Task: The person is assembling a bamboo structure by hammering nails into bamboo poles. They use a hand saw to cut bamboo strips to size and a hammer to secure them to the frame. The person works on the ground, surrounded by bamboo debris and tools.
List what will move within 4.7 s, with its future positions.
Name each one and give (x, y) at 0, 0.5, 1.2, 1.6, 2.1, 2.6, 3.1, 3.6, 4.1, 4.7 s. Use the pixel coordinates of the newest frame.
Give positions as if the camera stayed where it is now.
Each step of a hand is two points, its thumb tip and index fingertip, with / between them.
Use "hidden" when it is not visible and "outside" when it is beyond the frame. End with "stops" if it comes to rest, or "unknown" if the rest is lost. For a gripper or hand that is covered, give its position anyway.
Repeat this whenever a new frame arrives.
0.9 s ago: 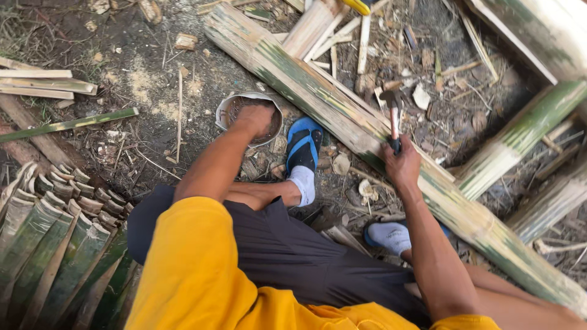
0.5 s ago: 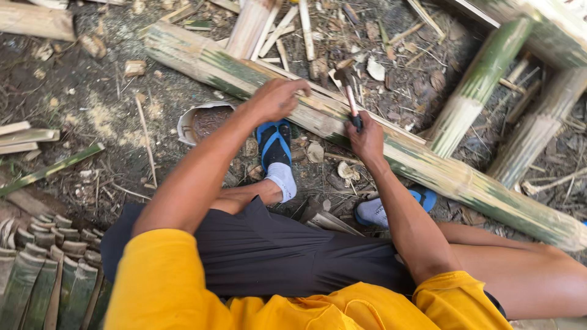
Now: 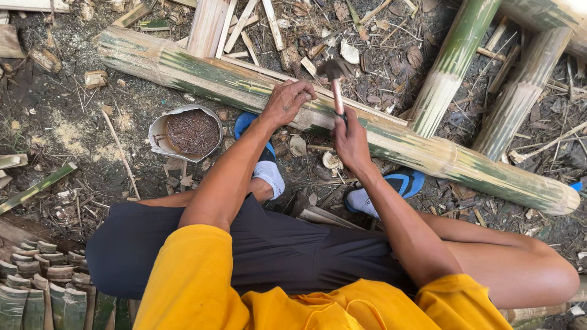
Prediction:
claw hammer with pinkish handle and black grip: (338, 97) (340, 121) (344, 116) (339, 117) (324, 90) (323, 92) (326, 91) (353, 108) (346, 116) (338, 123)
left hand: (309, 97)/(311, 94) (311, 101)/(313, 98) (310, 100)/(312, 98) (311, 104)/(312, 99) (260, 104)/(262, 89) (202, 130)/(205, 130) (261, 120)/(266, 115) (313, 100)/(315, 98) (313, 102)/(314, 100) (313, 107)/(315, 100)
right hand: (338, 119)/(340, 109) (345, 144)/(345, 129) (346, 140)/(348, 128) (345, 139)/(349, 131) (322, 113)/(329, 104) (316, 115)/(323, 109) (320, 112)/(326, 106) (355, 128)/(353, 119) (352, 143)/(352, 133) (344, 141)/(348, 136)

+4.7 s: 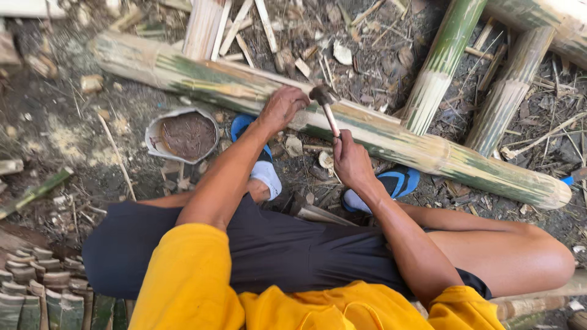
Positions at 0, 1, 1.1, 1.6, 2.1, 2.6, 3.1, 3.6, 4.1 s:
claw hammer with pinkish handle and black grip: (331, 120) (472, 132) (472, 125) (480, 68) (472, 9) (461, 9) (459, 6) outside outside
thin pale bamboo strip: hidden (415, 49) (415, 52) (417, 55) (421, 54) (420, 59) (421, 56) (424, 42) (426, 57)
left hand: (305, 104)/(308, 97) (410, 62)/(408, 51) (411, 67)/(408, 58) (411, 79)/(407, 78) (412, 81)/(405, 80) (414, 82)/(406, 82) (413, 81)/(406, 80) (435, 95)/(400, 67) (434, 100)/(406, 72)
right hand: (337, 138)/(340, 133) (465, 143)/(452, 140) (465, 138)/(451, 135) (473, 83)/(467, 82) (462, 22)/(459, 29) (458, 22)/(459, 28) (455, 20)/(455, 27) (455, 19)/(467, 9) outside

